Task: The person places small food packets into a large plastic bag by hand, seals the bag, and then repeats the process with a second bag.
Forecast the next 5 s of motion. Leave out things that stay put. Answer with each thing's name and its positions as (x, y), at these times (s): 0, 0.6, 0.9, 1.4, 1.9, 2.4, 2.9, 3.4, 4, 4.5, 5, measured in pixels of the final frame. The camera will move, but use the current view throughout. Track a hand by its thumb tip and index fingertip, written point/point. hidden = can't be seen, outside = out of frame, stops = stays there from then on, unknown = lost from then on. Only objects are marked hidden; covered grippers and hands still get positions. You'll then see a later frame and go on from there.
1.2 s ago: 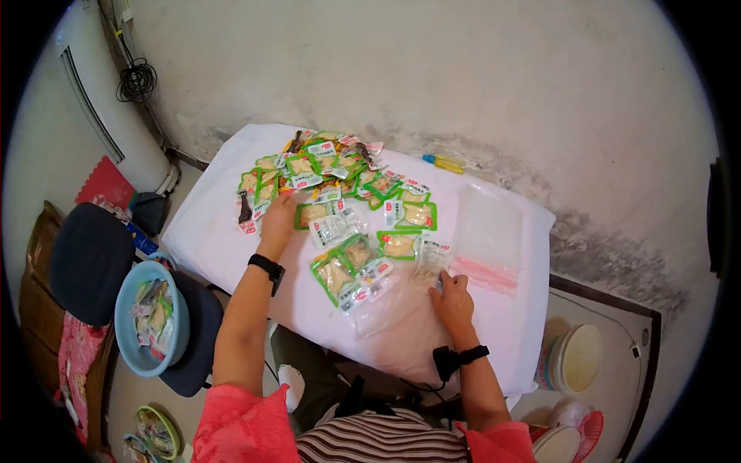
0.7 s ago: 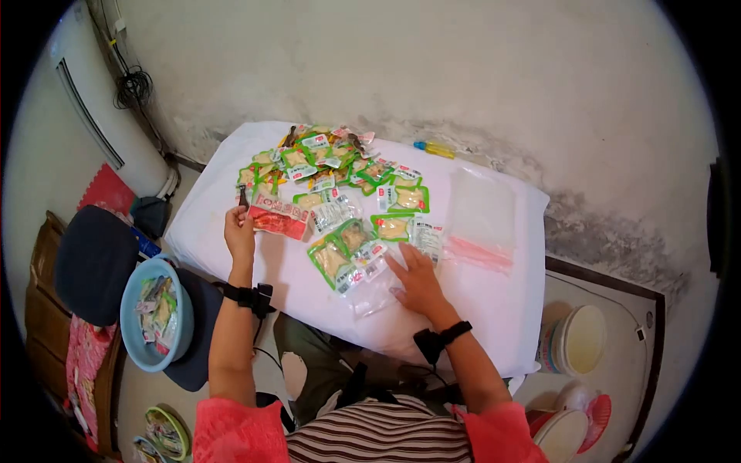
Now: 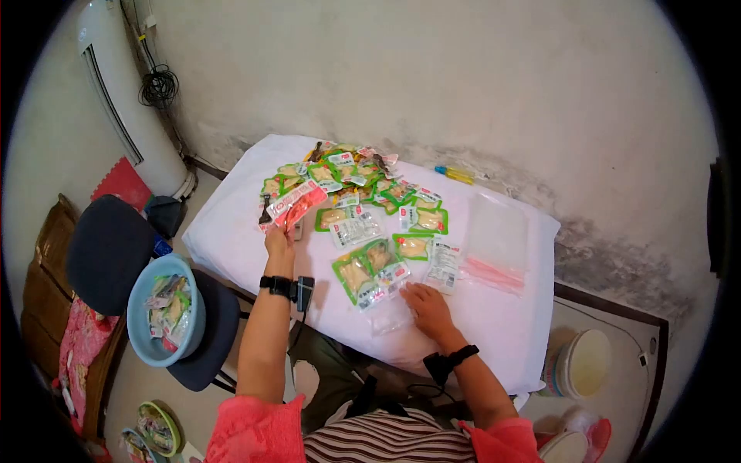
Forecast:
red and white snack packet: (296, 204) (312, 213) stops
yellow snack packet: (342, 199) (342, 199) (342, 199) (342, 199) (339, 200) (336, 202) (425, 302) (426, 348) (377, 301) (363, 282) (363, 283)
left hand: (285, 220)/(284, 209) (351, 271)/(343, 250) (363, 296)/(356, 260) (371, 280)/(372, 256) (350, 207)/(348, 198) (325, 197)/(325, 198) (430, 342)/(437, 328) (393, 329)/(393, 322) (388, 329)/(391, 323) (388, 333)/(391, 325) (379, 343)/(382, 330)
right hand: (413, 303)/(404, 289) (429, 309)/(421, 295) (435, 309)/(427, 296) (436, 307)/(429, 297) (439, 307)/(431, 297) (427, 308)/(436, 290) (438, 312)/(440, 298) (441, 345)/(440, 336) (395, 312)/(394, 301) (384, 297)/(383, 291) (439, 314)/(438, 302)

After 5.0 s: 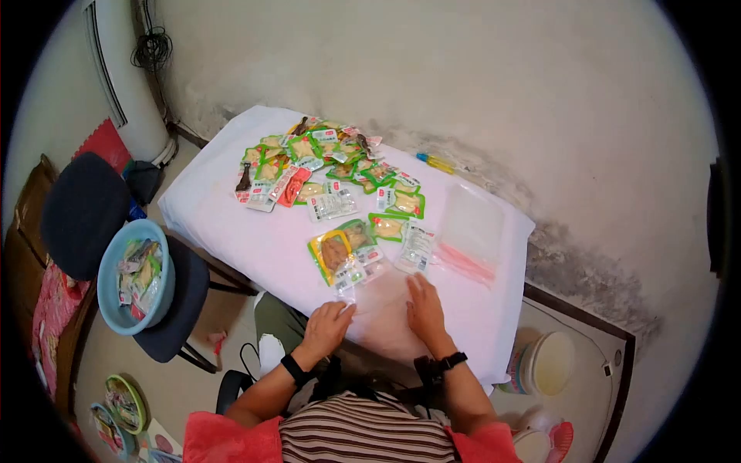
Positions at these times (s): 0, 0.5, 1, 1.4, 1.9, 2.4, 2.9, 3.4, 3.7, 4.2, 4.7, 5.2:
yellow snack packet: (337, 257) (356, 278) (377, 300) (378, 300) (376, 299) (379, 300) (378, 300) (377, 296) hidden hidden hidden (349, 276)
clear zip bag with snack packets: (357, 269) (361, 228) (389, 274) (389, 276) (390, 277) (392, 278) (393, 279) (393, 277) (391, 271) (393, 272) (373, 228) (364, 283)
left hand: (348, 320)/(352, 306) (324, 211)/(325, 205) (352, 235)/(354, 232) (352, 236)/(352, 234) (350, 238)/(349, 234) (354, 241)/(354, 239) (353, 238)/(352, 235) (352, 236)/(352, 235) (355, 234)/(352, 228) (415, 252)/(408, 245) (337, 208)/(334, 205) (333, 298)/(334, 303)
right hand: (410, 295)/(410, 282) (413, 225)/(412, 222) (443, 247)/(440, 244) (446, 251)/(444, 248) (447, 254)/(447, 251) (448, 256)/(447, 252) (450, 258)/(450, 256) (452, 261)/(452, 262) (448, 260)/(448, 261) (445, 256)/(445, 254) (430, 214)/(432, 216) (407, 300)/(408, 304)

